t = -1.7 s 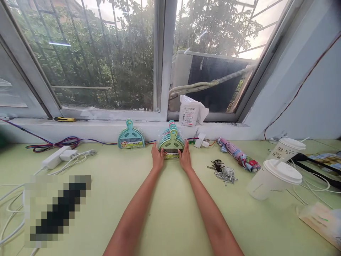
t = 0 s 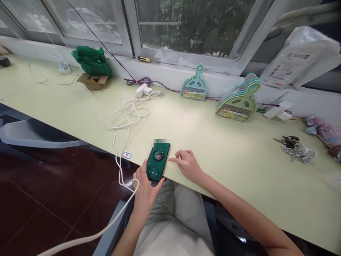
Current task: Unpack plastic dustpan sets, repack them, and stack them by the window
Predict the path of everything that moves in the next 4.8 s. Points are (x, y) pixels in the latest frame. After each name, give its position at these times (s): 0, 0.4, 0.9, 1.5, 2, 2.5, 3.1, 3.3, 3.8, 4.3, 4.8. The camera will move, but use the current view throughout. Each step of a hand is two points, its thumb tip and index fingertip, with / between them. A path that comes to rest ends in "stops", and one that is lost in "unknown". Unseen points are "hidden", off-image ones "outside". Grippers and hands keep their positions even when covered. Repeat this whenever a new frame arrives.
left hand: (162, 176)/(146, 159) (161, 176)/(147, 160) (161, 175)/(148, 161) (161, 175)/(148, 161) (160, 175)/(148, 161) (160, 174)/(147, 161) (160, 171)/(145, 157) (159, 177)/(146, 158) (156, 178)/(144, 158) (158, 179)/(146, 164) (159, 181)/(144, 169)
right hand: (179, 158)/(169, 160) (177, 159)/(167, 159) (177, 160)/(163, 158) (178, 148)/(169, 140) (179, 151)/(167, 143) (178, 147)/(170, 140) (188, 141)/(181, 135) (187, 143)/(179, 138) (183, 144)/(178, 143) (181, 143)/(181, 145) (181, 142)/(182, 146)

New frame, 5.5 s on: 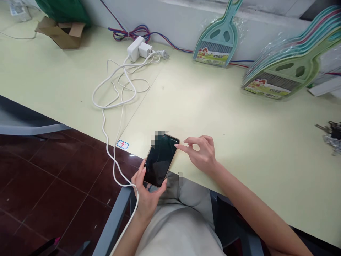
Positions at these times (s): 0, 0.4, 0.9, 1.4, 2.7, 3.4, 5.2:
black smartphone: (161, 160) (161, 160) (156, 150) (163, 128) (168, 153) (168, 153) hidden
left hand: (163, 177)/(146, 167) (163, 178)/(146, 168) (159, 165)/(142, 150) (163, 142)/(152, 125) (171, 168)/(156, 156) (170, 169)/(155, 159) unknown
right hand: (187, 144)/(175, 146) (189, 144)/(177, 144) (197, 142)/(184, 135) (245, 129)/(244, 113) (205, 138)/(186, 131) (202, 138)/(183, 133) (199, 134)/(190, 123)

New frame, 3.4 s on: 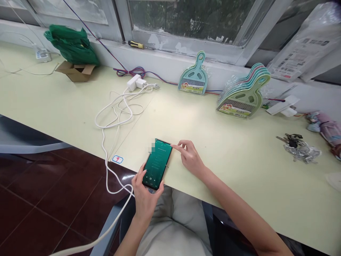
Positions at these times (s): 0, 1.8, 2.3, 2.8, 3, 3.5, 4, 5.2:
right hand: (185, 151)/(169, 146) (184, 147)/(175, 138) (183, 150)/(175, 139) (185, 148)/(172, 143) (184, 149)/(171, 146) (183, 153)/(170, 144) (182, 147)/(182, 150) (185, 149)/(187, 153)

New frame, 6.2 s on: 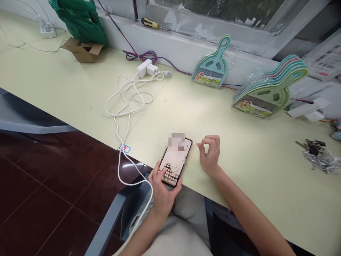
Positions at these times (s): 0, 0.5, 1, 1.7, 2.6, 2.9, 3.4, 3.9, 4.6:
right hand: (201, 142)/(200, 146) (198, 142)/(198, 145) (198, 142)/(198, 145) (198, 143)/(194, 144) (195, 147)/(184, 148) (194, 150)/(184, 154) (194, 150)/(184, 154) (191, 152)/(179, 154) (186, 155)/(181, 154)

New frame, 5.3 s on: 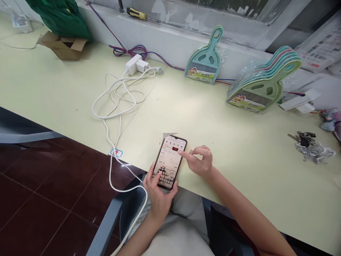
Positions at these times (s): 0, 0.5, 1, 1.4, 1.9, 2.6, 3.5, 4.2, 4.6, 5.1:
black smartphone: (169, 162) (169, 162) (169, 162) (165, 157) (146, 95) stops
light green dustpan: (256, 93) (256, 93) (256, 93) (256, 93) (257, 91) (250, 92) (222, 106) (244, 116) (252, 113) (247, 115)
green hand brush with grey bristles: (255, 96) (255, 96) (255, 96) (255, 96) (253, 94) (247, 95) (220, 107) (242, 115) (248, 113) (244, 115)
clear plastic wrapper: (257, 92) (257, 92) (257, 92) (257, 92) (260, 90) (255, 89) (228, 109) (249, 118) (264, 112) (259, 118)
colorful paper label: (247, 104) (247, 104) (247, 104) (247, 104) (247, 101) (242, 102) (228, 120) (258, 129) (262, 127) (259, 129)
left hand: (173, 178)/(162, 173) (172, 178)/(162, 173) (172, 178)/(162, 173) (168, 171)/(158, 157) (158, 105)/(148, 93) (201, 108)/(202, 104) (212, 109)/(206, 96) (217, 107)/(214, 110) (224, 115)/(221, 116) (231, 122)/(221, 127)
right hand: (187, 151)/(176, 152) (181, 157)/(176, 158) (183, 154)/(174, 155) (208, 132)/(207, 133) (270, 104)/(278, 102) (271, 101)/(268, 99) (239, 125)/(227, 129) (252, 126)/(253, 122) (258, 126)/(257, 122) (251, 126)/(252, 124)

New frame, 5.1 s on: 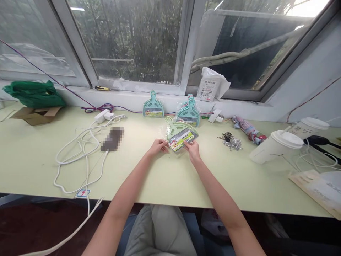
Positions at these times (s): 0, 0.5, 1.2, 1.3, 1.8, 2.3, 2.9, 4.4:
light green dustpan: (180, 134) (185, 132) (180, 135) (180, 134) (173, 137) (174, 141) (177, 140) (155, 140)
green hand brush with grey bristles: (180, 134) (185, 133) (180, 135) (180, 134) (174, 138) (174, 143) (192, 155) (190, 149)
clear plastic wrapper: (174, 135) (178, 132) (154, 117) (91, 137) stops
colorful paper label: (182, 141) (186, 140) (184, 141) (185, 140) (178, 143) (225, 139) stops
left hand: (170, 141)/(170, 146) (173, 143)/(172, 147) (152, 131)/(151, 134) (136, 129)/(138, 129) (167, 138)/(167, 135) (165, 135)/(169, 133) (164, 135)/(167, 131) (106, 147)/(97, 142)
right hand: (183, 140)/(187, 138) (186, 141)/(189, 139) (186, 140)/(188, 138) (186, 140)/(188, 138) (180, 142)/(181, 143) (188, 136)/(185, 139) (193, 137)/(189, 141) (157, 154)/(155, 153)

